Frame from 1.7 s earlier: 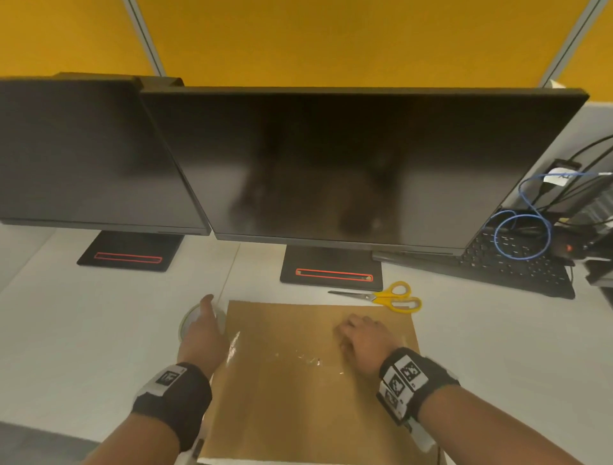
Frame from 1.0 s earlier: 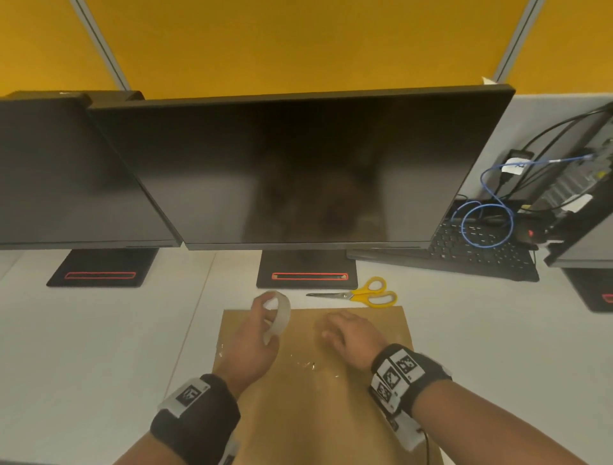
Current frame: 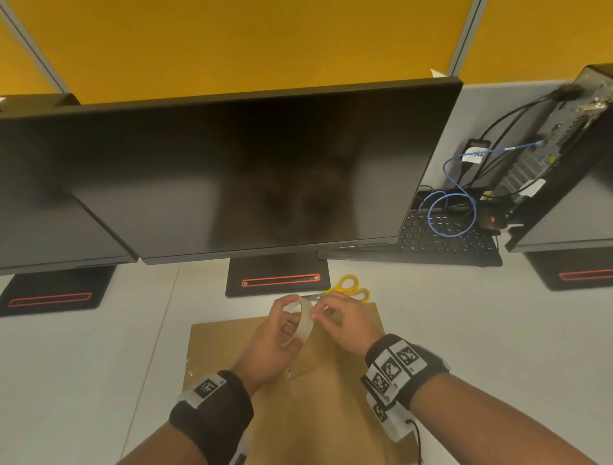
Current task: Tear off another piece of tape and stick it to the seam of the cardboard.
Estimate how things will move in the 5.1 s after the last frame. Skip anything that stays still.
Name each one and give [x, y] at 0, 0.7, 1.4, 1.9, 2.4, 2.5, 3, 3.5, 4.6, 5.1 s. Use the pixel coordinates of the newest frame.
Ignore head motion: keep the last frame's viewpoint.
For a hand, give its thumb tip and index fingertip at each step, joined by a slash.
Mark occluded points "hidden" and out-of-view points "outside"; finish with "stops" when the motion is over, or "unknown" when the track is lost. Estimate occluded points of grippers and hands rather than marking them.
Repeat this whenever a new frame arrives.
roll of clear tape: [299, 321] [310, 309] [306, 310] [304, 308] [304, 313] [301, 310] [291, 300] [293, 307] [300, 309] [300, 307]
left hand: [305, 334]/[304, 299] [304, 339]/[309, 331] [293, 342]/[299, 339] [303, 325]/[295, 308] [286, 300]/[298, 284] [284, 296]/[295, 281] [289, 300]/[286, 261] [278, 293]/[287, 269] [282, 295]/[293, 269] [280, 293]/[285, 277]
right hand: [312, 314]/[312, 316] [323, 295]/[317, 286] [313, 301]/[310, 282] [312, 305]/[305, 314] [312, 316]/[296, 314] [312, 316]/[294, 312] [303, 308]/[291, 314] [305, 311]/[285, 307] [302, 301]/[297, 328] [314, 315]/[311, 329]

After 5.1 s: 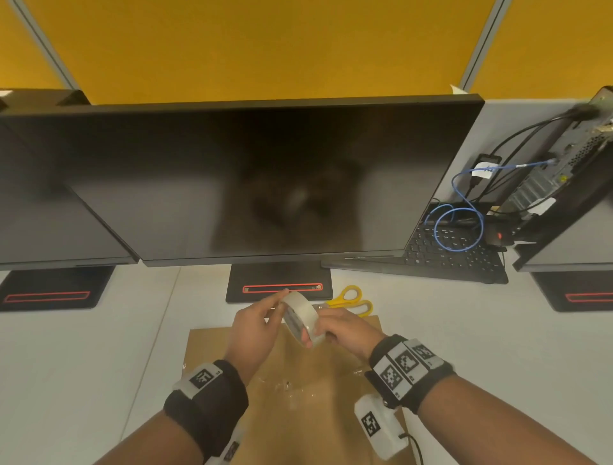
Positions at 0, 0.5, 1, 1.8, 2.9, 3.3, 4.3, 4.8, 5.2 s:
roll of clear tape: [303, 319] [302, 324] [304, 325] [306, 327] [304, 326] [308, 332] [308, 327] stops
left hand: [282, 303]/[288, 287] [291, 306]/[290, 280] [284, 310]/[293, 292] [292, 310]/[302, 293] [285, 315]/[293, 298] [293, 319]/[300, 303] [290, 314]/[299, 300] [288, 306]/[296, 288] [288, 308]/[295, 292]
right hand: [317, 328]/[314, 344] [309, 320]/[305, 344] [311, 322]/[305, 349] [304, 318]/[308, 344] [305, 320]/[301, 346] [309, 320]/[308, 345] [306, 318]/[307, 342] [304, 329]/[296, 334] [305, 318]/[306, 343]

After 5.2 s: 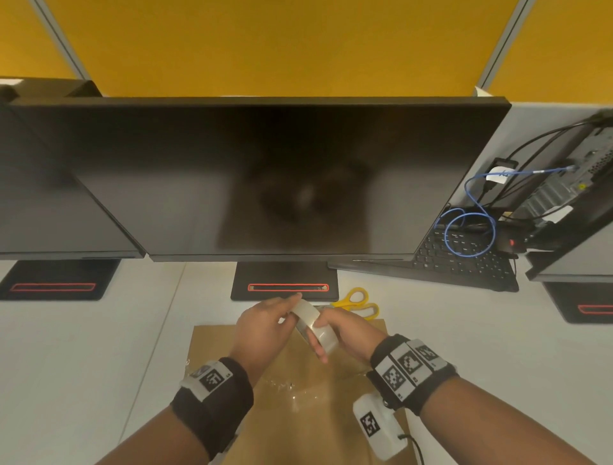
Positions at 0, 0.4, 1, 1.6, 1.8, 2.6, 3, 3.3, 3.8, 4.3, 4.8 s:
roll of clear tape: [314, 326] [315, 328] [317, 328] [308, 333] [308, 333] [309, 330] [306, 326] [302, 321] [306, 324] [305, 322] [300, 318]
left hand: [295, 310]/[301, 293] [297, 315]/[305, 299] [298, 316]/[306, 304] [291, 315]/[302, 299] [291, 315]/[301, 298] [296, 319]/[309, 287] [288, 311]/[298, 285] [280, 307]/[287, 285] [291, 307]/[303, 281] [284, 307]/[296, 282] [282, 305]/[289, 285]
right hand: [312, 321]/[312, 346] [316, 324]/[308, 337] [316, 319]/[314, 344] [309, 337]/[289, 334] [315, 344]/[289, 332] [309, 330]/[293, 336] [309, 328]/[292, 335] [311, 320]/[297, 328] [306, 320]/[289, 330] [308, 315]/[291, 325] [310, 316]/[294, 323]

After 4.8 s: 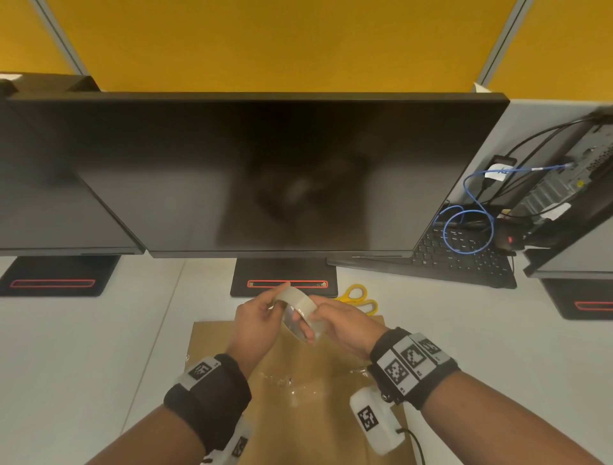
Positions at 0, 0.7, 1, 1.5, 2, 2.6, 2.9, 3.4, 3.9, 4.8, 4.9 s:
roll of clear tape: [299, 314] [297, 315] [306, 321] [311, 323] [305, 309] [304, 313] [309, 307] [304, 306] stops
left hand: [281, 301]/[288, 281] [285, 299]/[296, 295] [291, 307]/[306, 285] [284, 307]/[293, 293] [279, 289]/[296, 286] [290, 291]/[299, 298] [298, 290]/[309, 280] [296, 283]/[312, 306] [295, 289]/[312, 309] [295, 296]/[308, 306] [295, 293]/[308, 299]
right hand: [309, 311]/[293, 318] [308, 323]/[284, 319] [306, 320]/[291, 326] [329, 315]/[307, 315] [318, 302]/[295, 294] [320, 321]/[288, 292] [322, 297]/[294, 295] [321, 312]/[290, 288] [316, 312]/[290, 289] [316, 329]/[288, 293] [319, 321]/[290, 297]

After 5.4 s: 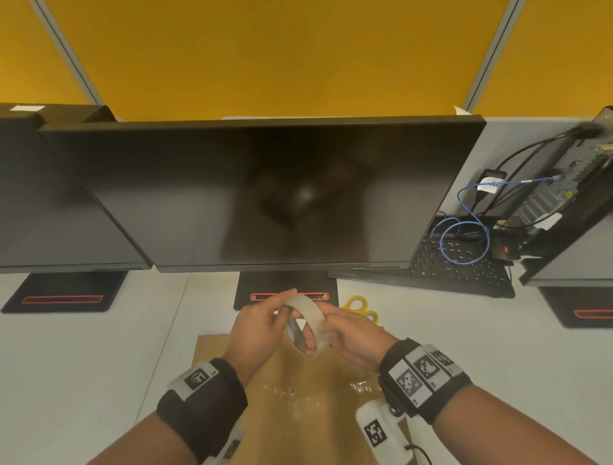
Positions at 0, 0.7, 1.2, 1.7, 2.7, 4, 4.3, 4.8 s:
roll of clear tape: [305, 324] [312, 315] [311, 317] [303, 330] [301, 322] [303, 328] [308, 328] [315, 342]
left hand: [286, 304]/[298, 287] [298, 313]/[305, 302] [277, 380]/[272, 337] [283, 333]/[276, 314] [289, 303]/[306, 285] [292, 313]/[305, 296] [297, 317]/[311, 294] [305, 332]/[317, 317]
right hand: [317, 327]/[291, 316] [330, 304]/[313, 310] [327, 324]/[301, 313] [311, 329]/[286, 318] [305, 323]/[288, 329] [318, 324]/[300, 334] [313, 324]/[311, 348] [314, 325]/[323, 361]

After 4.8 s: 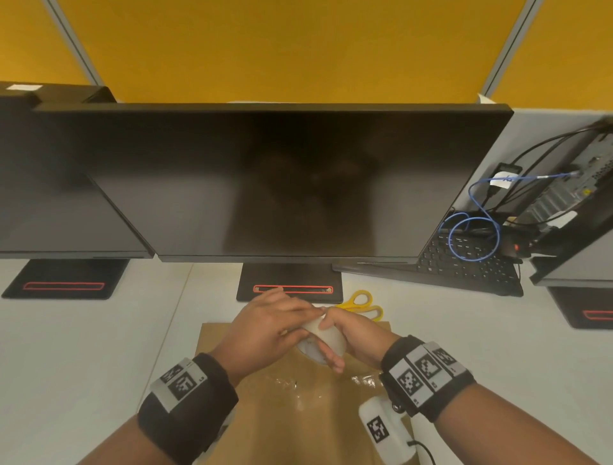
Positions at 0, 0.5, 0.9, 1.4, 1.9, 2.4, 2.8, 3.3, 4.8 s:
roll of clear tape: [321, 338] [318, 334] [318, 332] [318, 335] [314, 335] [308, 337] [312, 331] [315, 326] [316, 325]
left hand: [310, 328]/[323, 313] [311, 324]/[325, 304] [307, 323]/[320, 308] [300, 328]/[308, 309] [308, 335]/[316, 304] [311, 339]/[320, 316] [295, 334]/[306, 316] [299, 329]/[308, 312] [303, 320]/[314, 303]
right hand: [320, 320]/[328, 357] [324, 327]/[328, 350] [321, 323]/[326, 356] [329, 330]/[328, 355] [324, 326]/[327, 350] [313, 325]/[323, 349] [325, 324]/[329, 351] [321, 315]/[336, 342] [324, 314]/[325, 340]

